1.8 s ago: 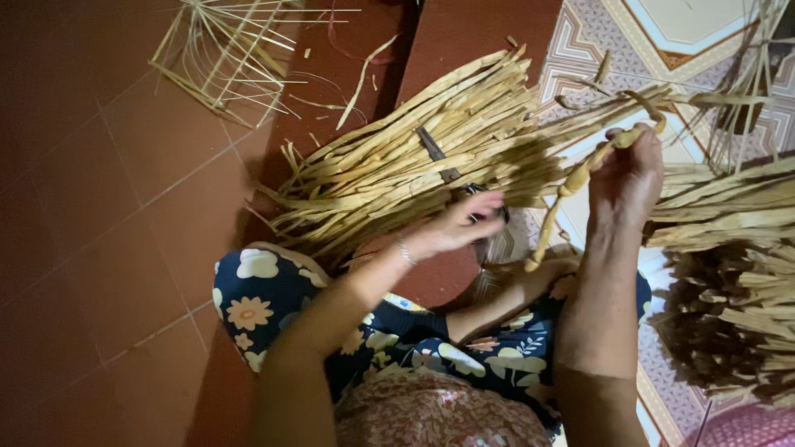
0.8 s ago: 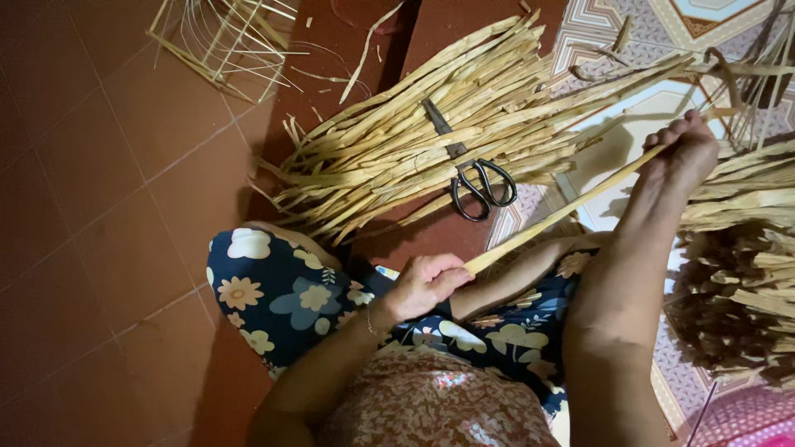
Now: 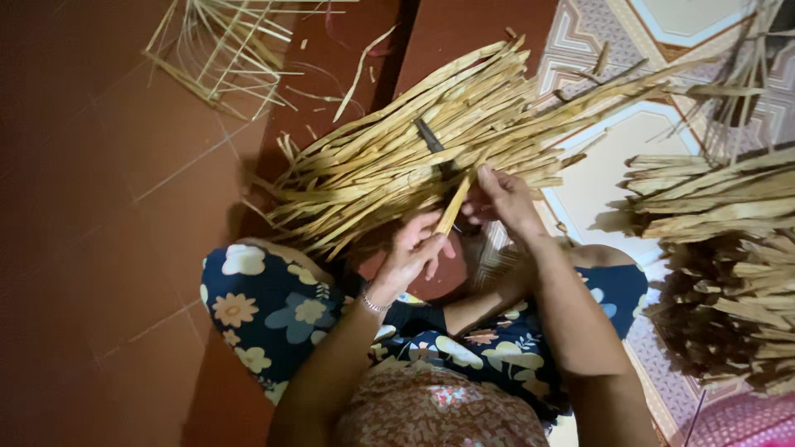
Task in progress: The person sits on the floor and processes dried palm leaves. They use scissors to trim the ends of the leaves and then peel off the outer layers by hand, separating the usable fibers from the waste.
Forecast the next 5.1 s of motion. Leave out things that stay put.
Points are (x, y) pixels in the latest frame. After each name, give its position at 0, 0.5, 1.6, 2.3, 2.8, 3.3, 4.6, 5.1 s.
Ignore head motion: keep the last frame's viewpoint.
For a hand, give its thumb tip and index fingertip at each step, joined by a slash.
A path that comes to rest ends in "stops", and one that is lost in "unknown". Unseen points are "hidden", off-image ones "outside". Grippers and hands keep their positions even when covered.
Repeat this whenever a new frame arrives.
dried palm leaf strip: (522, 139) (549, 153) (546, 202) (528, 214) (561, 209) outside hidden hidden
dried palm leaf strip: hidden hidden hidden hidden hidden hidden (550, 134) (597, 114)
left hand: (440, 237)/(446, 218) (453, 267)/(458, 266) (398, 338)/(405, 333) (364, 355)/(371, 349) (377, 306)/(380, 298) (632, 225)/(637, 207) (448, 186)/(449, 187) (452, 201)/(454, 204)
right hand: (482, 167)/(469, 184) (562, 135)/(546, 138) (619, 126)/(614, 128) (623, 126)/(612, 127) (746, 113)/(730, 111) outside (553, 143)/(535, 145) (575, 119)/(558, 131)

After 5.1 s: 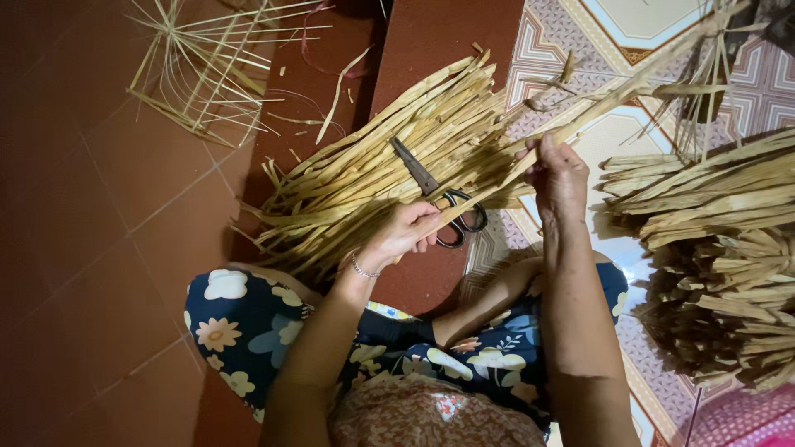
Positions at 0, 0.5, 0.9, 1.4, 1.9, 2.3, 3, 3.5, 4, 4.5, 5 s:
dried palm leaf strip: (571, 127) (560, 139) (561, 151) (522, 175) (520, 204) (520, 212) (516, 205) (452, 220) (441, 221) (451, 216) (438, 215)
left hand: (437, 219)/(440, 221) (440, 216)/(441, 201) (467, 218)/(471, 215) (522, 186)/(522, 206) (519, 212)/(519, 233) (512, 228)/(513, 247) (475, 250)/(475, 266) (442, 230)/(434, 241) (388, 221)/(399, 204) (403, 222)/(402, 227) (398, 207)/(403, 198)
right hand: (550, 133)/(535, 145) (521, 162)/(505, 156) (553, 153)/(525, 147) (540, 155)/(510, 168) (563, 146)/(547, 160) (577, 142)/(561, 157) (579, 132)/(555, 156) (443, 243)/(431, 212) (456, 230)/(453, 215) (471, 213)/(470, 221) (452, 228)/(455, 230)

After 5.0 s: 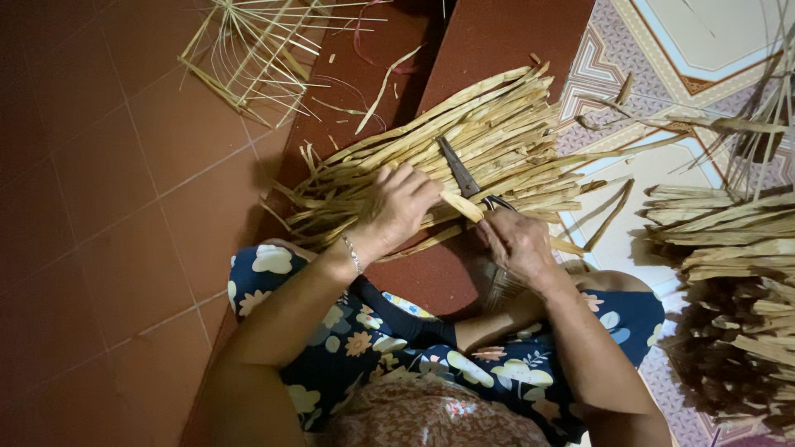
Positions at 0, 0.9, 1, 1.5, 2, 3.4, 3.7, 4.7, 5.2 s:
dried palm leaf strip: (470, 209) (471, 214) (472, 218) (476, 231) (478, 233) (568, 199) (547, 182) (550, 191) (558, 211)
left hand: (430, 197)/(437, 188) (441, 204)/(448, 200) (449, 212)/(452, 214) (468, 244)/(477, 213) (471, 231)/(471, 225) (476, 260)/(476, 263) (467, 249)/(468, 256) (471, 279)/(471, 289) (439, 289)/(443, 273)
right hand: (482, 223)/(485, 226) (482, 225)/(485, 222) (485, 225)/(486, 224) (488, 225)/(488, 222) (484, 238)/(482, 228) (611, 155)/(597, 169) (588, 157)/(572, 168) (587, 152)/(569, 156) (644, 158)/(621, 158)

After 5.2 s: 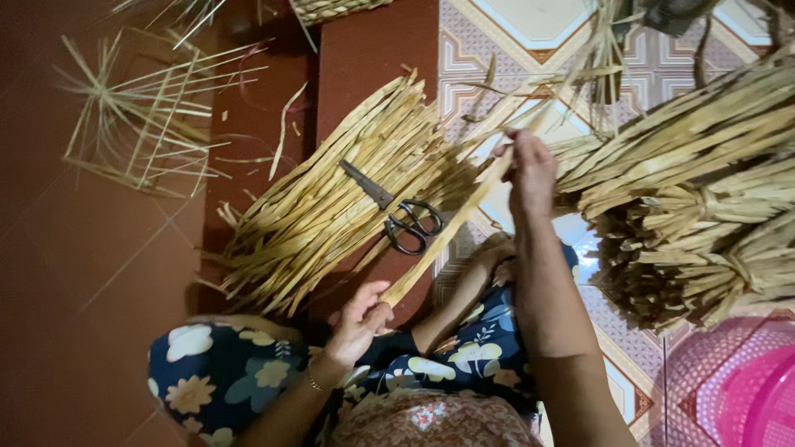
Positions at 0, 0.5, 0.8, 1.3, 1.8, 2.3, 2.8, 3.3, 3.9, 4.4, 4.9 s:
dried palm leaf strip: (478, 196) (692, 165) (685, 157) hidden hidden hidden hidden hidden hidden hidden hidden
dried palm leaf strip: (589, 73) (589, 73) (589, 73) (594, 48) (514, 144) (447, 211) (340, 194) (376, 202) (418, 190) (442, 196) (451, 217)
left hand: (390, 307)/(390, 290) (391, 299)/(394, 283) (397, 296)/(400, 284) (408, 289)/(411, 281) (451, 240)/(459, 234) (411, 194)/(426, 197) (288, 158)/(305, 159) (354, 210)/(361, 206) (423, 196)/(421, 193) (444, 217)/(451, 226) (439, 251)/(447, 264)
right hand: (527, 131)/(510, 136) outside outside (602, 72)/(588, 72) (523, 170)/(522, 160) (469, 218)/(467, 211) (448, 229)/(444, 228) (427, 178)/(419, 189) (430, 190)/(429, 195) (458, 160)/(455, 170) (476, 148)/(471, 158)

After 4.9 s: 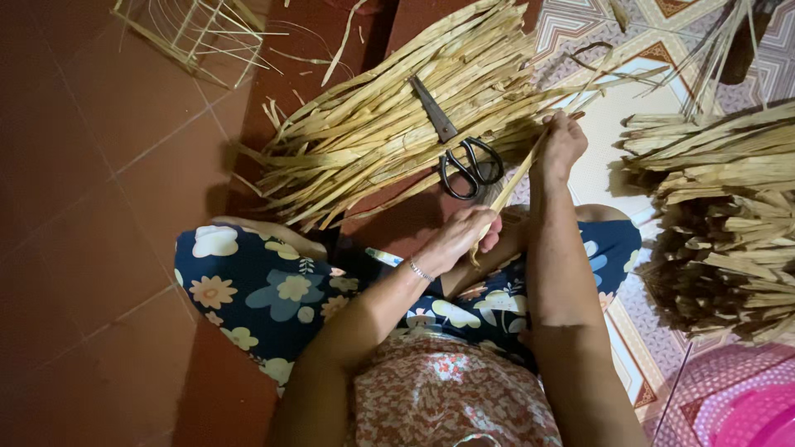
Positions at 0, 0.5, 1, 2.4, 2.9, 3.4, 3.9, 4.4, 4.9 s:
dried palm leaf strip: (515, 181) (510, 193) (514, 194) (709, 186) outside hidden hidden hidden hidden
dried palm leaf strip: hidden hidden hidden hidden hidden (493, 129) (503, 136) (538, 155) (551, 144)
left hand: (494, 214)/(496, 230) (480, 245)/(484, 260) (458, 273)/(465, 284) (522, 211)/(522, 207) (679, 208)/(659, 187) (456, 154)/(450, 143) (463, 179)/(463, 178) (492, 192)/(494, 176) (545, 161)/(546, 176)
right hand: (558, 115)/(548, 124) (561, 118)/(556, 126) (575, 114)/(563, 120) outside (770, 203)/(782, 192) (693, 158)/(697, 154) (521, 118)/(497, 129) (592, 105)/(576, 102) (577, 116)/(565, 112)

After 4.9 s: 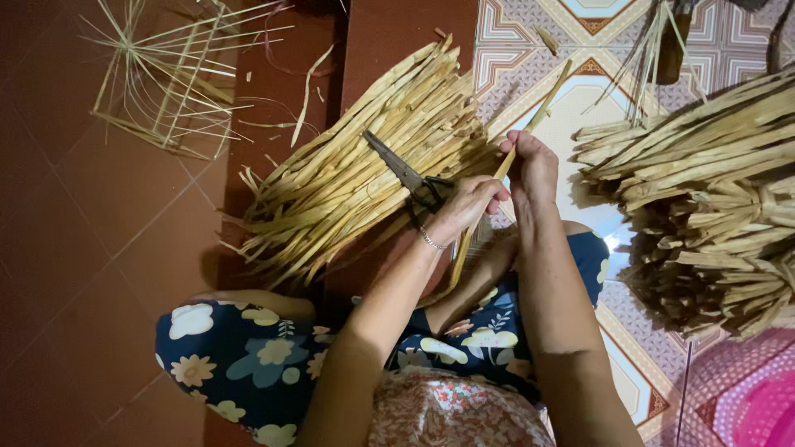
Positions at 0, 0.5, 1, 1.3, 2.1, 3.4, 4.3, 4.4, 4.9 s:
black-handled scissors: (412, 181) (412, 181) (412, 181) (412, 181) (412, 181) (412, 181) (539, 103) (560, 105) (551, 121)
dried palm leaf strip: (503, 168) (519, 189) (535, 197) (537, 197) (528, 164) hidden hidden hidden hidden
left hand: (499, 184)/(503, 198) (495, 229)/(495, 246) (465, 280)/(463, 299) (441, 295)/(442, 312) (429, 262)/(435, 260) (398, 228)/(396, 221) (382, 210)/(382, 204) (388, 211)/(387, 204) (404, 226)/(406, 219)
right hand: (522, 137)/(511, 135) (560, 124)/(562, 124) (595, 120)/(594, 121) (615, 119)/(610, 119) (543, 147)/(533, 146) unknown

